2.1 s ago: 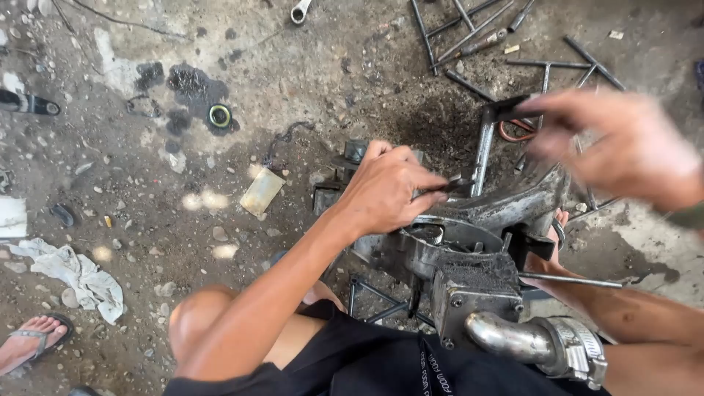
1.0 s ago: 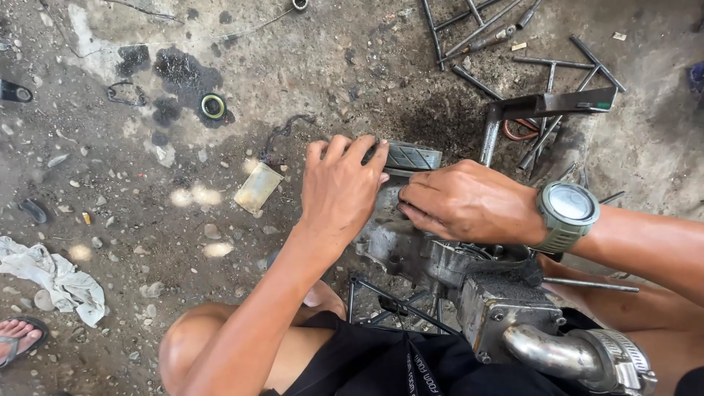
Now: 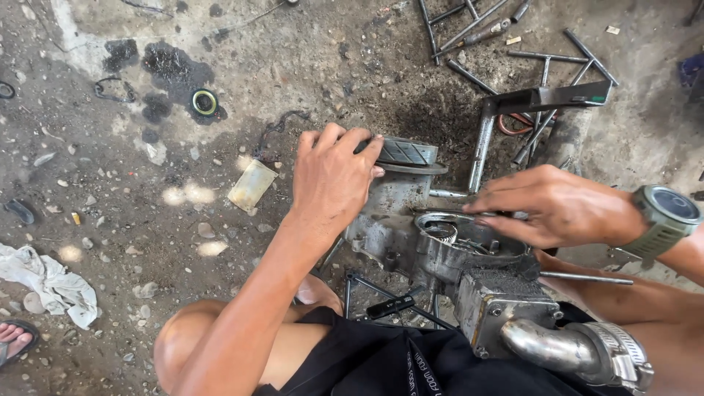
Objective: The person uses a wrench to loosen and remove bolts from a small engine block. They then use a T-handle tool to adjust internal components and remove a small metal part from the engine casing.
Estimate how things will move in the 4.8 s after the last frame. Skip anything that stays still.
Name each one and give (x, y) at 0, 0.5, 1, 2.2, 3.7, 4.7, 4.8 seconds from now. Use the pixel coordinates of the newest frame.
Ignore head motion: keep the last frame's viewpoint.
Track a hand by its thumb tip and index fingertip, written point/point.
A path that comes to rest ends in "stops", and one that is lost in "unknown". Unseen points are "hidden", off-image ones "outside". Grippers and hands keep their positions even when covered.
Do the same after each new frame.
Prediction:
silver open-end wrench: (442, 211) (458, 202) (484, 176) (454, 203) (404, 192) (475, 188) (477, 185)
left hand: (379, 171)/(378, 138) (395, 187)/(406, 170) (391, 181)/(403, 184) (382, 197)/(389, 206) (393, 188)/(387, 198) (381, 229)/(372, 221) (364, 259)/(353, 262)
right hand: (486, 227)/(466, 215) (492, 206)/(489, 201) (506, 186)/(496, 172) (473, 209)/(478, 210) (416, 201)/(415, 197) (500, 188)/(495, 186) (495, 193)/(487, 183)

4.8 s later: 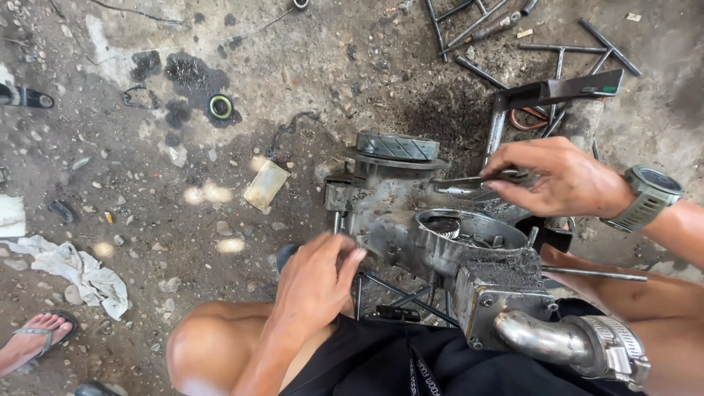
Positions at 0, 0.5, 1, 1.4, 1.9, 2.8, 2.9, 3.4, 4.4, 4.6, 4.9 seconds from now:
silver open-end wrench: (475, 179) (433, 180) (410, 193) (464, 200) (478, 185) (410, 186) (427, 188) (466, 197) (476, 173) (447, 182) (415, 180)
left hand: (363, 252)/(354, 256) (399, 271)/(384, 282) (402, 273)/(392, 280) (409, 275)/(382, 283) (406, 273)/(391, 288) (404, 274)/(394, 287) (404, 273)/(394, 284) (387, 281)/(382, 289) (408, 276)/(397, 282) (404, 282)/(393, 289) (403, 281)/(392, 288)
right hand: (493, 188)/(486, 178) (429, 189)/(438, 186) (408, 198)/(416, 198) (486, 205)/(480, 207) (504, 184)/(500, 179) (413, 192)/(421, 193) (427, 200)/(438, 199) (489, 200)/(493, 198) (465, 189)/(461, 177) (439, 191)/(450, 189) (411, 190)/(423, 184)

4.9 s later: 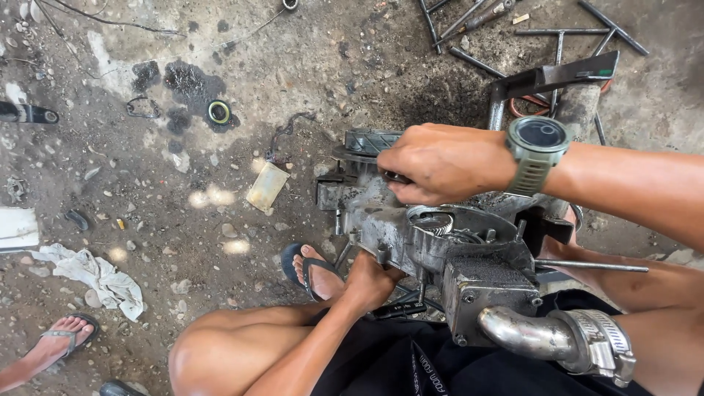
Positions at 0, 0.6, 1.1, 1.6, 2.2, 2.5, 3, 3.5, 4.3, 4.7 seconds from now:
silver open-end wrench: (396, 177) (425, 184) (448, 190) (456, 178) (409, 169) (387, 175) (441, 180) (447, 188) (393, 176) (437, 192)
left hand: (399, 277)/(388, 285) (398, 277)/(390, 287) (397, 271)/(392, 277) (398, 278)/(390, 285) (403, 278)/(396, 281) (406, 269)/(401, 281) (402, 270)/(394, 286) (398, 278)/(389, 286) (402, 274)/(397, 275) (406, 270)/(402, 281)
right hand: (393, 187)/(405, 180) (372, 189)/(391, 186) (461, 190)/(465, 187) (481, 170)/(471, 164) (404, 179)/(409, 182) (377, 191)/(395, 175) (427, 199)/(425, 195) (474, 182)/(471, 185) (392, 186)/(405, 183) (453, 192)/(460, 193)

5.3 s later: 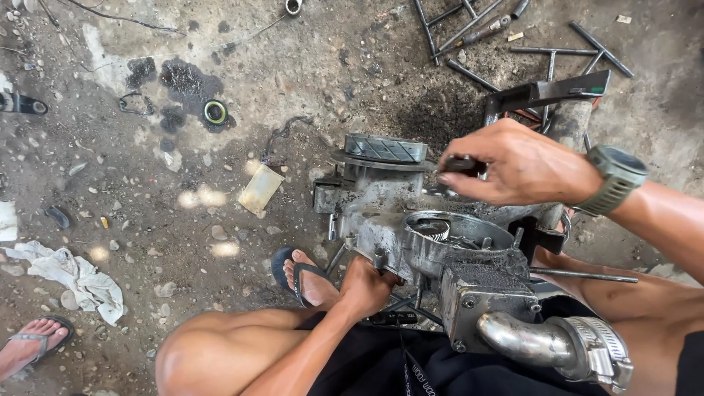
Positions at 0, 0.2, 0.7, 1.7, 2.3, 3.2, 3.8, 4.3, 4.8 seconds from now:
silver open-end wrench: (459, 165) (419, 175) (403, 189) (411, 202) (415, 200) (409, 203) stops
right hand: (448, 178)/(453, 180) (413, 191)/(425, 196) (399, 197)/(406, 198) (421, 202)/(407, 202) (423, 200)/(404, 200) (421, 201)/(402, 200) (423, 201)/(402, 200) (423, 199)/(393, 196) (427, 191)/(393, 192)

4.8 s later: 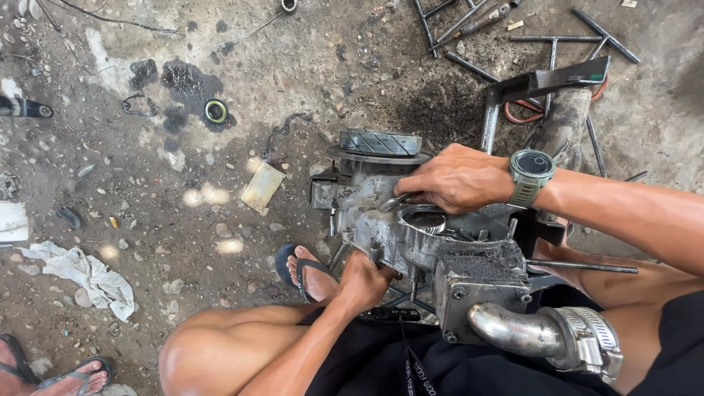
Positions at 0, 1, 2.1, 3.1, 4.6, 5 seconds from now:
silver open-end wrench: (403, 199) (400, 199) (401, 198) (404, 196) (415, 190) (431, 186)
left hand: (389, 275)/(381, 282) (391, 277)/(383, 282) (394, 275)/(377, 286) (392, 278)/(380, 290) (349, 215)/(354, 201) (384, 188)/(392, 194)
right hand: (422, 185)/(388, 187) (417, 191)/(388, 187) (420, 197)/(389, 187) (420, 196)/(392, 191) (426, 188)/(415, 183) (444, 194)/(428, 183)

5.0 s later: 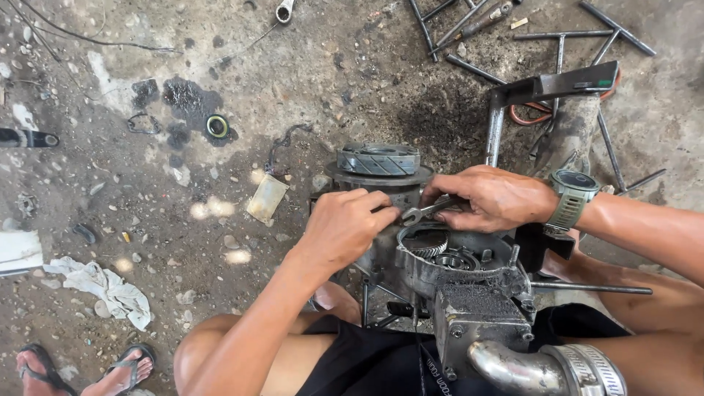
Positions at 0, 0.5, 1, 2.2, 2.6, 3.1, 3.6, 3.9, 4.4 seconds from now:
silver open-end wrench: (431, 208) (431, 208) (430, 207) (433, 199) (429, 198) (428, 200) (428, 192) (429, 192) (424, 197)
left hand: (383, 211)/(392, 216) (385, 209)/(387, 216) (391, 212)/(385, 219) (395, 217)/(387, 219) (397, 222)/(390, 222) (401, 221)/(392, 224) (409, 223)/(397, 223) (409, 215)/(397, 227) (374, 229)/(378, 218)

